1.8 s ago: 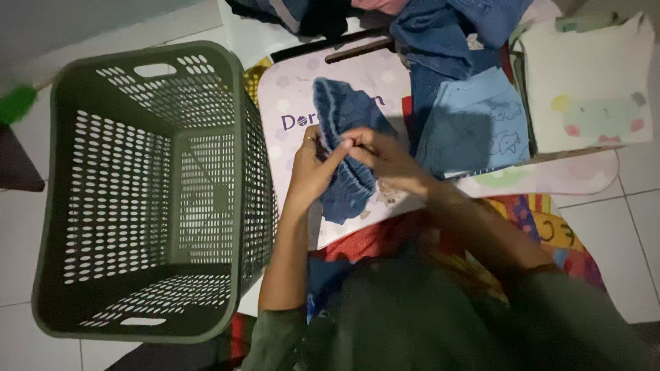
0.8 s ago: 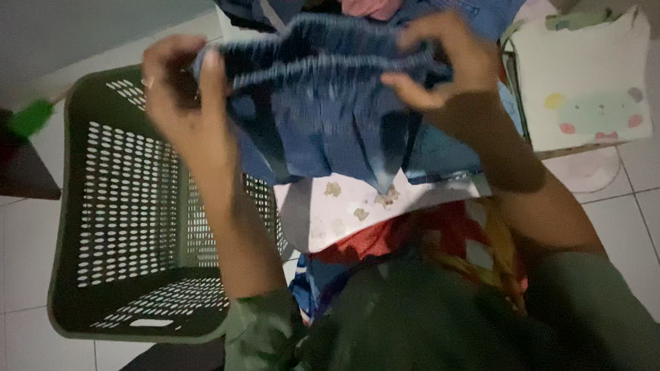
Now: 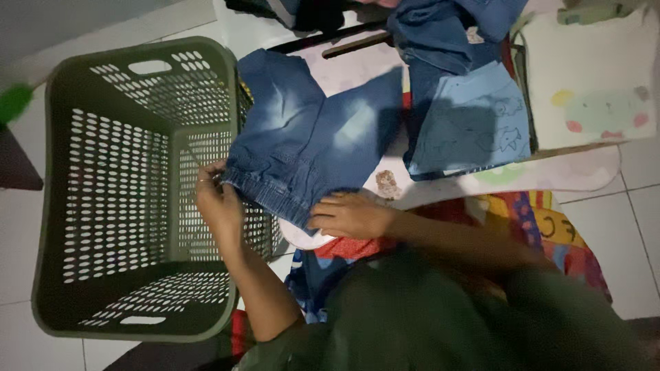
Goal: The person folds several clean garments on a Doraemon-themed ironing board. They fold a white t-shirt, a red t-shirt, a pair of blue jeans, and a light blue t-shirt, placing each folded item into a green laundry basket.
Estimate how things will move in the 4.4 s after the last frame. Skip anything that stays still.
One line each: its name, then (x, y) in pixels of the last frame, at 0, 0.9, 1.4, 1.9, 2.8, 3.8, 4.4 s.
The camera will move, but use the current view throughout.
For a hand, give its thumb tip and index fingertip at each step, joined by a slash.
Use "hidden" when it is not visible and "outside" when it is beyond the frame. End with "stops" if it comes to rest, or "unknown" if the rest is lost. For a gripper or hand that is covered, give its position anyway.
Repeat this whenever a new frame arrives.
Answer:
left hand: (229, 184)/(226, 164) (293, 226)/(292, 209) (296, 224)/(288, 204) (317, 228)/(317, 209) (349, 213)/(301, 159) (358, 209)/(308, 160) (351, 216)/(291, 169)
right hand: (327, 236)/(313, 225) (376, 92)/(390, 76) (359, 38)/(362, 44) (357, 62)/(354, 56) (343, 102)/(338, 86) (337, 106)/(341, 84) (337, 140)/(327, 95)

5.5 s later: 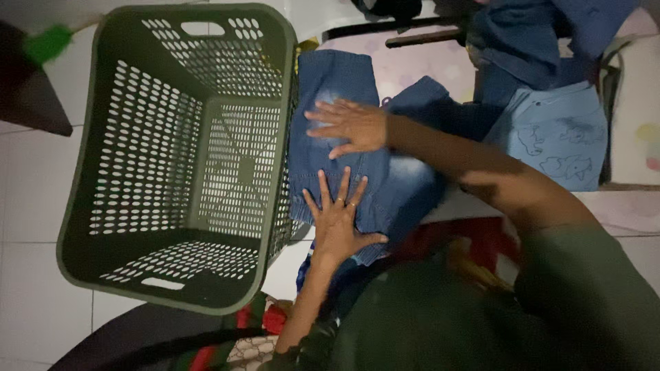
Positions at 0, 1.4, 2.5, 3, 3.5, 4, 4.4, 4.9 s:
blue denim shorts with elastic waistband: (376, 157) (386, 156) (426, 33) (366, 139) (363, 137) (367, 133) (367, 132) (367, 140)
left hand: (385, 246)/(365, 180) (350, 189)/(320, 168) outside (298, 201)/(313, 190) (354, 241)/(356, 219) (368, 238)/(371, 227) (368, 238)/(369, 228) (364, 236)/(365, 226)
right hand: (334, 152)/(313, 125) (360, 198)/(335, 166) (526, 4)/(526, 1) (394, 230)/(380, 216) (437, 92)/(456, 78) (452, 54)/(459, 44) (430, 91)/(442, 75) (425, 59)/(428, 55)

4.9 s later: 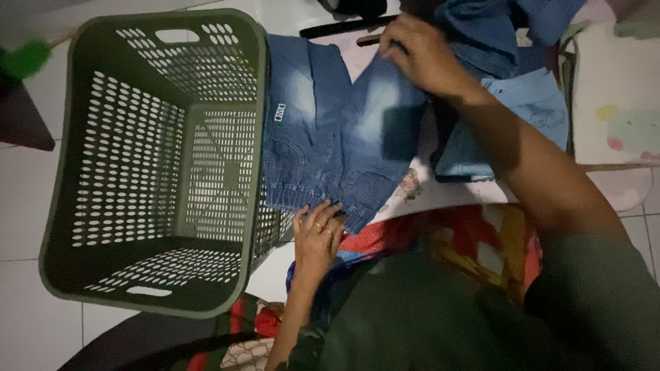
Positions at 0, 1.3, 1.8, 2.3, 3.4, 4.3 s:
blue denim shorts with elastic waistband: (338, 132) (343, 131) (339, 132) (346, 137) (351, 141) (335, 136)
left hand: (342, 226)/(343, 215) (367, 235)/(371, 189) (339, 194)/(323, 160) (345, 191)/(277, 161) (304, 205)/(295, 183) (280, 188)/(270, 179)
right hand: (386, 52)/(389, 48) (359, 146)/(342, 107) (342, 148)/(327, 116) (319, 113)/(306, 72) (295, 110)/(271, 120) (313, 66)/(300, 49)

